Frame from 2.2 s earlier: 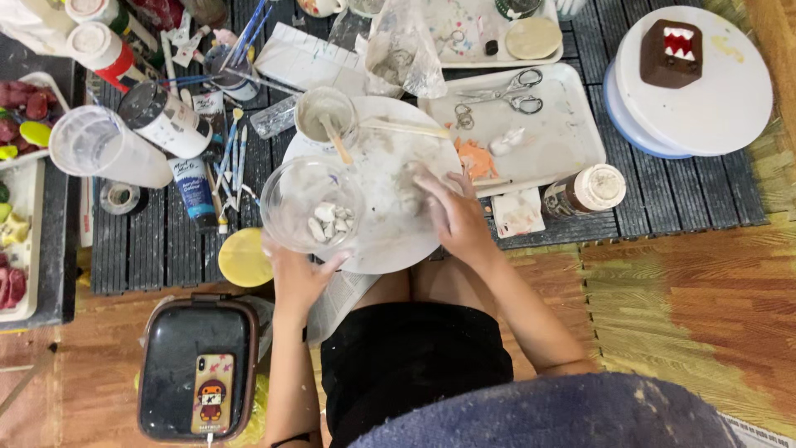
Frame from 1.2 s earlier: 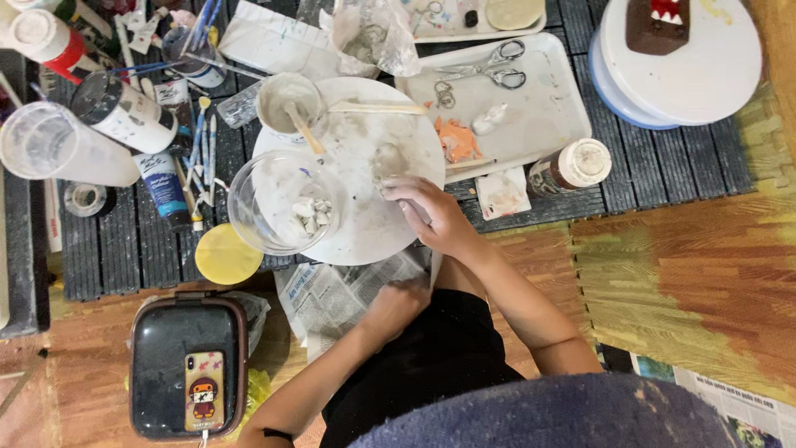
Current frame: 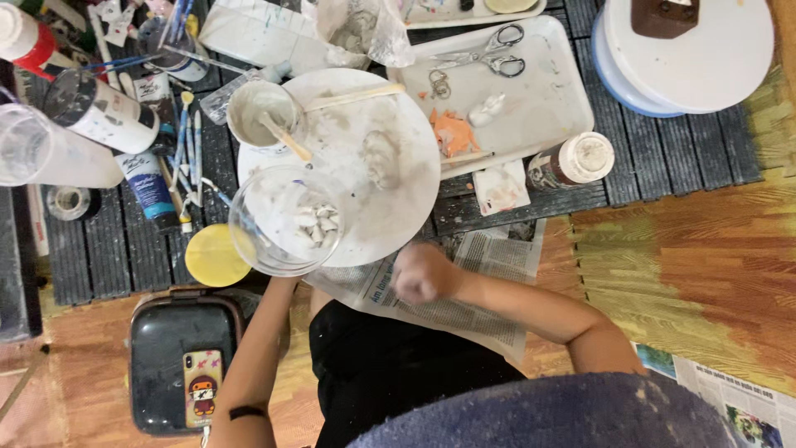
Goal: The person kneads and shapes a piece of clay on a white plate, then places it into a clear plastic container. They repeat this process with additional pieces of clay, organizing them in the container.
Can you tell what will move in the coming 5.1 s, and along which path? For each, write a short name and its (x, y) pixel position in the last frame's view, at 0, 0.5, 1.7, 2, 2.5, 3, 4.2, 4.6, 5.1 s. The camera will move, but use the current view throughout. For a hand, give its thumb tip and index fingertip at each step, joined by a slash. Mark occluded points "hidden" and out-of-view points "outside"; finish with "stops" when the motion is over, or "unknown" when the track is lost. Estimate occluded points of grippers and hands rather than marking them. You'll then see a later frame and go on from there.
clear plastic cup with clay pieces: (287, 220) (287, 220) (287, 220) (287, 220) (287, 220) (193, 304) (314, 308) (311, 306) (350, 307)
newspaper sheet: (435, 286) (442, 277) (408, 284) (403, 286) (399, 296) stops
gray lump of clay: (382, 157) (382, 157) (382, 157) (382, 157) (375, 148) (370, 142) (383, 139) (378, 154) (405, 175)
left hand: (343, 236)/(323, 211) (353, 298)/(342, 260) (333, 275)/(329, 262) (351, 247)/(346, 244) (306, 257)/(287, 249) (285, 259)/(206, 230) (344, 307)/(327, 254) (339, 302)/(318, 254) (369, 310)/(353, 254)
right hand: (395, 288)/(409, 290) (402, 307)/(390, 290) (427, 226)/(409, 225) (417, 235)/(407, 229) (362, 168)/(357, 157) (354, 163)/(352, 134) (367, 167)/(369, 129) (356, 150)/(375, 156) (389, 186)/(408, 170)

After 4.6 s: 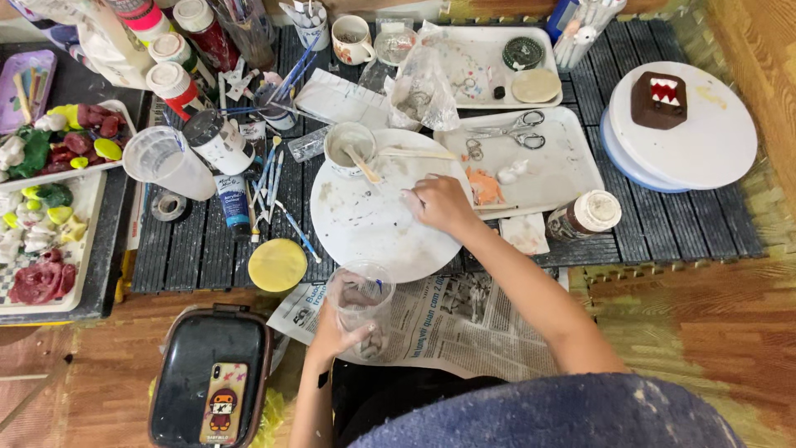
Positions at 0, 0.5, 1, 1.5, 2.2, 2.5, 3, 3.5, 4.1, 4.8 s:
clear plastic cup with clay pieces: (362, 306) (393, 311) (386, 303) (371, 300) (375, 301) (375, 301) (380, 305) (379, 306) (380, 304) (372, 305)
gray lump of clay: (423, 199) (446, 216) (438, 182) (444, 187) stops
left hand: (373, 328)/(359, 282) (400, 338)/(390, 286) (394, 331)/(382, 272) (382, 331)/(367, 274) (385, 330)/(367, 273) (385, 333)/(366, 275) (390, 335)/(369, 275) (387, 336)/(369, 277) (390, 337)/(370, 277) (383, 335)/(365, 277)
right hand: (403, 195)/(418, 203) (429, 227)/(447, 215) (418, 190)/(428, 186) (440, 151)/(440, 144) (414, 152)/(410, 149) (416, 156)/(418, 154) (424, 158)/(423, 147) (400, 185)/(397, 175) (387, 212)/(388, 205) (439, 155)/(436, 144)

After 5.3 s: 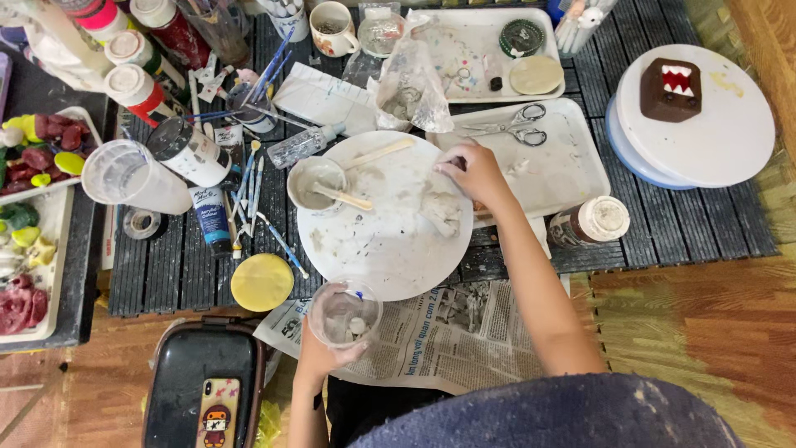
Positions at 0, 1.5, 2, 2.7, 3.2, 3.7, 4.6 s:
clear plastic cup with clay pieces: (346, 317) (353, 330) (360, 327) (358, 323) (360, 324) (375, 331) (375, 330)
gray lump of clay: (442, 208) (442, 208) (442, 208) (442, 208) (442, 208) (442, 208) (413, 259)
left hand: (368, 343)/(340, 286) (349, 348)/(363, 301) (362, 342)/(358, 289) (364, 341)/(363, 302) (365, 340)/(362, 300) (377, 355)/(375, 304) (388, 343)/(376, 305)
right hand: (437, 168)/(440, 163) (384, 243)/(364, 223) (404, 256)/(386, 248) (363, 294)/(338, 276) (378, 271)/(371, 232) (398, 293)/(394, 249) (399, 262)/(402, 248)

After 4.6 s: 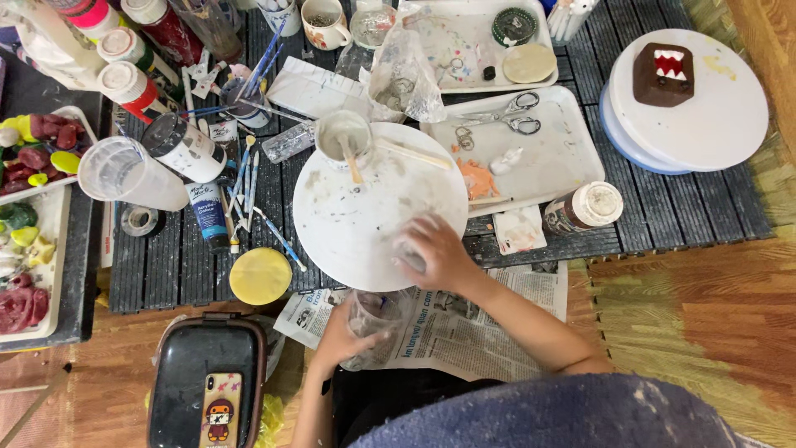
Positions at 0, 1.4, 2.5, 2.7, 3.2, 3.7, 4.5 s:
clear plastic cup with clay pieces: (376, 324) (377, 322) (372, 326) (376, 322) (371, 333) (330, 320) (250, 158)
gray lump of clay: (410, 253) (408, 203) (408, 203) (408, 203) (408, 203) (406, 206) (401, 197)
left hand: (388, 336)/(376, 299) (389, 338)/(369, 280) (384, 337)/(374, 282) (382, 333)/(367, 281) (380, 338)/(384, 296) (345, 346)/(327, 292) (280, 181)/(225, 165)
right hand: (397, 256)/(400, 242) (432, 256)/(432, 222) (381, 328)/(362, 301) (396, 289)/(389, 250) (362, 331)/(342, 307) (393, 232)/(389, 200) (390, 220)/(379, 188)

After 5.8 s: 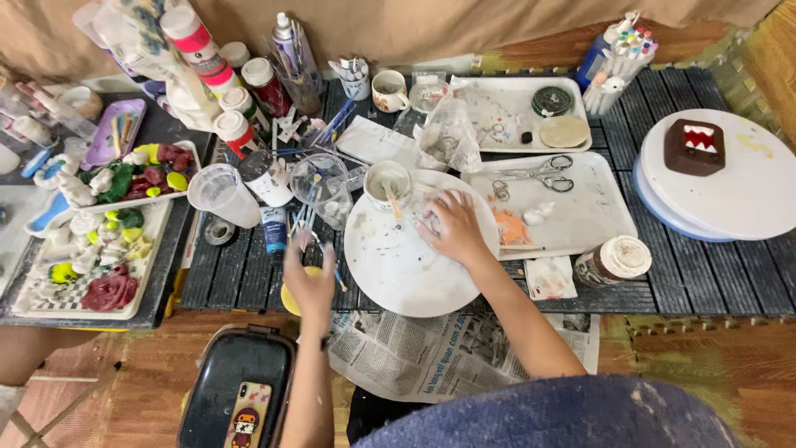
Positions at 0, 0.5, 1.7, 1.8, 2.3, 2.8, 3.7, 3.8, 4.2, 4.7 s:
clear plastic cup with clay pieces: (321, 187) (322, 183) (423, 257) (428, 253) (400, 253) (388, 250) (438, 259) (438, 259) (466, 244) (470, 234)
round yellow lid: (296, 294) (296, 294) (296, 294) (296, 294) (297, 291) (295, 295) (309, 297) (309, 294) (315, 282) (326, 280)
left hand: (329, 246)/(307, 231) (342, 205)/(309, 173) (400, 304)/(376, 261) (333, 270)/(308, 244) (284, 259)/(256, 245) (304, 299)/(285, 291) (309, 301)/(295, 291) (309, 297)/(293, 287) (320, 293)/(293, 278) (391, 296)/(365, 254)
right hand: (418, 222)/(430, 215) (421, 225)/(427, 221) (418, 273)/(438, 257) (430, 266)/(445, 251) (393, 296)/(406, 273) (396, 290)/(389, 275) (498, 264)/(511, 241) (491, 277)/(510, 245) (450, 285)/(488, 236) (534, 275)/(561, 237)

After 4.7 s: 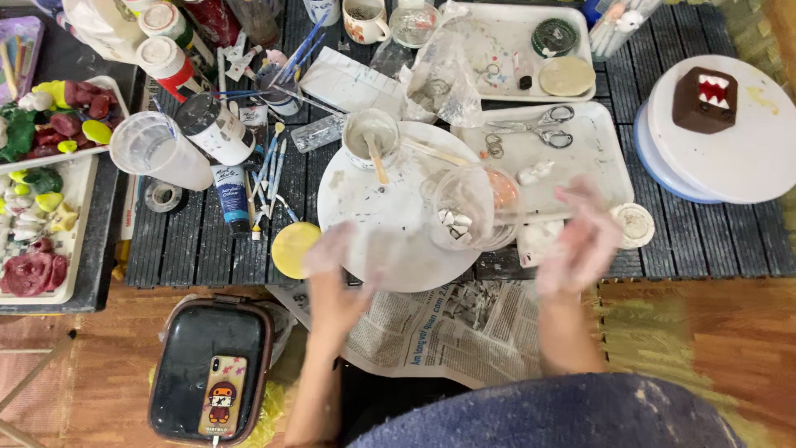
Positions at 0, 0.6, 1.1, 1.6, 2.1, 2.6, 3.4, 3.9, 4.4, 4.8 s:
clear plastic cup with clay pieces: (474, 209) (487, 203) (487, 205) (420, 228) (416, 228) (409, 228) (403, 235) stops
flat wooden stick: (435, 152) (435, 152) (435, 152) (435, 152) (435, 151) (480, 149) hidden hidden hidden hidden
left hand: (381, 273)/(351, 228) (468, 250)/(448, 202) (483, 242)/(431, 175) (424, 263)/(391, 212) (423, 264)/(395, 217) (419, 260)/(395, 218) (421, 266)/(395, 220) (427, 264)/(394, 213) (426, 262)/(394, 215) (433, 261)/(391, 214)
right hand: (547, 256)/(579, 213) (576, 252)/(565, 250) (525, 272)/(518, 261) (515, 268)/(505, 261) (457, 161)/(456, 148) (506, 157)/(509, 149) (390, 222)/(386, 201) (415, 225)/(409, 216) (408, 230)/(398, 223) (411, 228)/(400, 222)

